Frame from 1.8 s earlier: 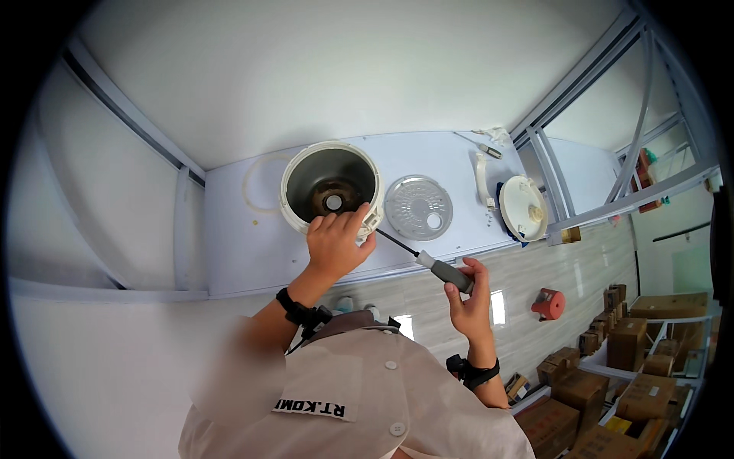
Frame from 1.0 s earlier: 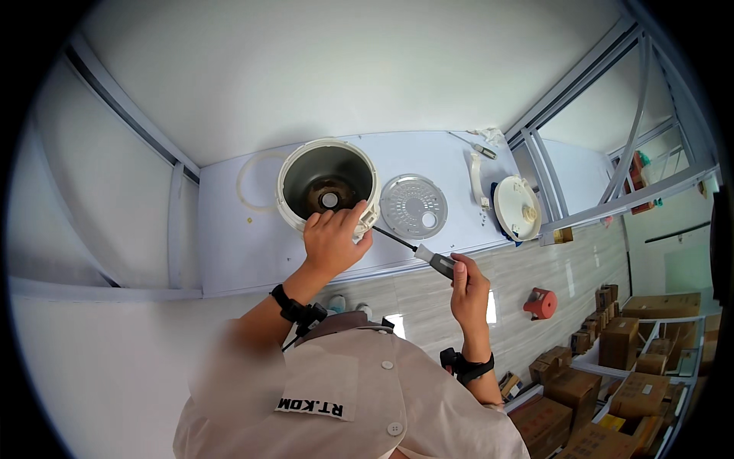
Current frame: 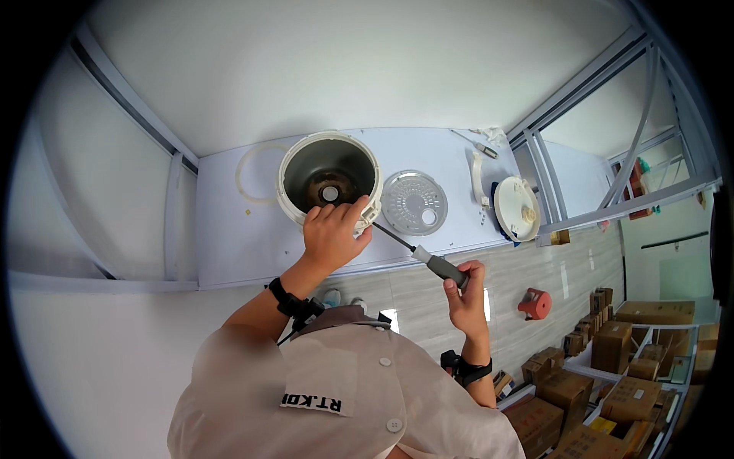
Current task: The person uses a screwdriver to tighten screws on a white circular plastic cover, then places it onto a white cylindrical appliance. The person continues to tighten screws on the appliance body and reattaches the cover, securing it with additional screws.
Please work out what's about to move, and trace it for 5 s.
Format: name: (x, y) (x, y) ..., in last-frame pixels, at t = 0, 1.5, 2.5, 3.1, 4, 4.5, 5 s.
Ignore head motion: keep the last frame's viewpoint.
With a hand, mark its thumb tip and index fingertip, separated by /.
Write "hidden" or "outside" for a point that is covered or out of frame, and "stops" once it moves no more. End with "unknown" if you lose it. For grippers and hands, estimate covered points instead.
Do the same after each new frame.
gray-handled screwdriver: (427, 257) (404, 271) (445, 227) (434, 211) (428, 203) (434, 195) (459, 178)
round metal inner cover plate with hole: (413, 203) (413, 203) (413, 203) (413, 203) (414, 212) (416, 213) (434, 199)
white cylindrical rice cooker body: (329, 182) (328, 181) (344, 200) stops
left hand: (363, 226)/(365, 199) (360, 227)/(362, 199) (360, 263)/(363, 225) (441, 227)/(442, 214) (405, 226)/(376, 205) (386, 224)/(377, 211) (405, 212)/(395, 193)
right hand: (447, 276)/(459, 259) (410, 299)/(411, 287) (430, 242)/(435, 245) (432, 226)/(443, 228) (433, 214)/(439, 209) (438, 210)/(444, 206) (458, 195)/(462, 192)

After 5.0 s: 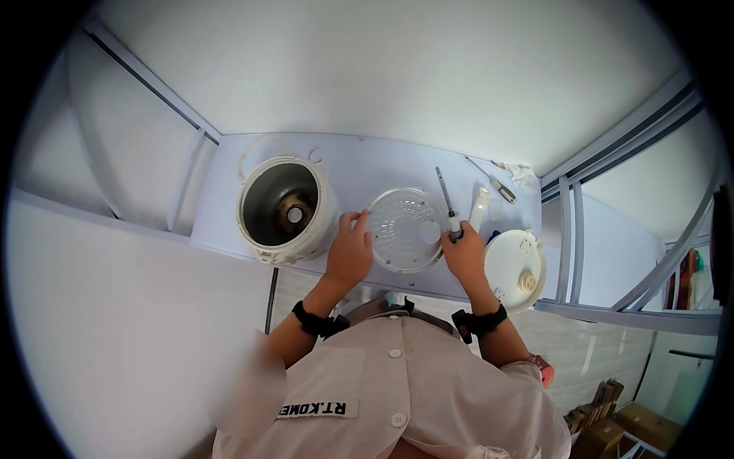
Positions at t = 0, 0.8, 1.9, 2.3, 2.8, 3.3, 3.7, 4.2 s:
gray-handled screwdriver: (452, 213) (479, 191) (341, 187) (342, 187) (342, 182) (341, 182) stops
round metal inner cover plate with hole: (405, 229) (406, 208) (285, 207) stops
left hand: (367, 234)/(364, 212) (356, 214)/(352, 187) (251, 213)/(249, 196) (254, 212)/(251, 194) stops
right hand: (444, 233)/(452, 231) (457, 214)/(467, 218) (334, 209)/(345, 194) (335, 207)/(347, 193) (338, 202)/(347, 190) (339, 205)/(347, 194) stops

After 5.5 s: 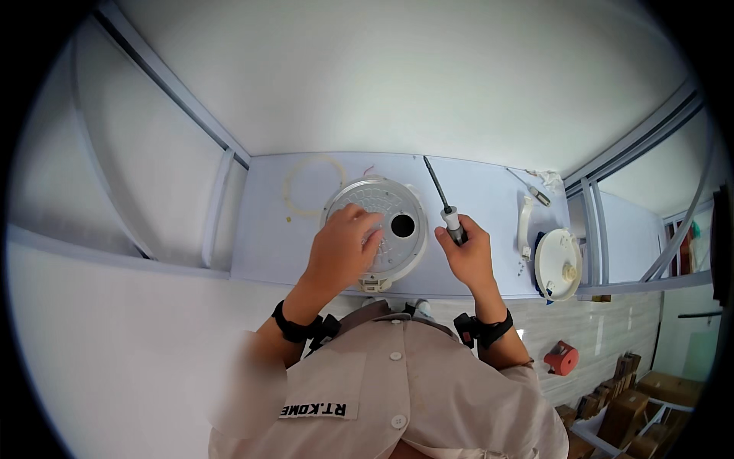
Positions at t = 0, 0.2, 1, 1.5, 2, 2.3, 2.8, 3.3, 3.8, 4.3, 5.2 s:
gray-handled screwdriver: (447, 210) (453, 214) (462, 218) (463, 217) (465, 215) (466, 216) (464, 217) (464, 218) (464, 217) (489, 193) (471, 189)
left hand: (377, 235)/(378, 217) (395, 229)/(398, 212) (400, 210)/(396, 209) (413, 212)/(412, 208) (414, 215)/(415, 210) (412, 211)/(413, 206) (411, 212)/(411, 206) (410, 213)/(407, 207) (408, 213)/(404, 206) (412, 213)/(408, 208) (417, 213)/(416, 209)
right hand: (437, 229)/(445, 224) (445, 234)/(451, 228) (460, 240)/(463, 224) (472, 250)/(474, 220) (473, 249)/(476, 219) (474, 249)/(476, 220) (474, 250)/(475, 221) (474, 249)/(475, 221) (474, 249)/(475, 218) (508, 228)/(512, 200) (487, 186)/(502, 143)

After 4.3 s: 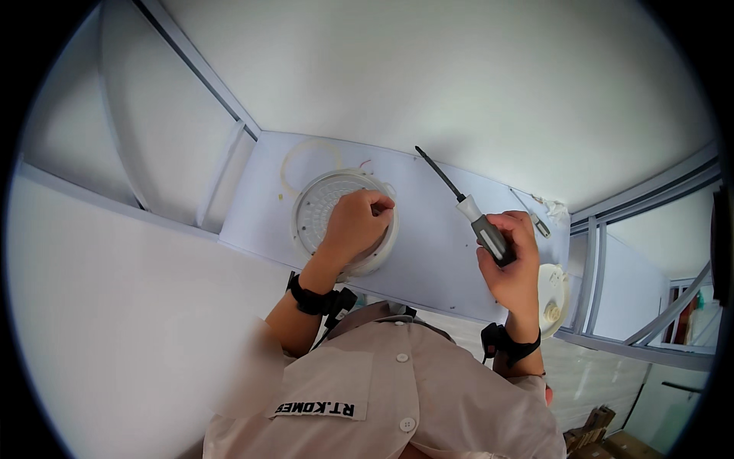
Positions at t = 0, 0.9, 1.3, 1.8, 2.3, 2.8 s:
gray-handled screwdriver: (468, 208) (439, 199) (433, 194) (418, 188) (416, 184) (412, 184)
left hand: (389, 213)/(388, 207) (394, 213)/(396, 210) (395, 213)/(394, 209) (397, 214)/(395, 209) (400, 216)/(395, 209) (405, 224)/(394, 213)
right hand: (482, 250)/(491, 220) (455, 199)/(482, 155) (448, 195)/(470, 148) (435, 187)/(446, 125) (409, 186)/(437, 152) (410, 181)/(419, 127)

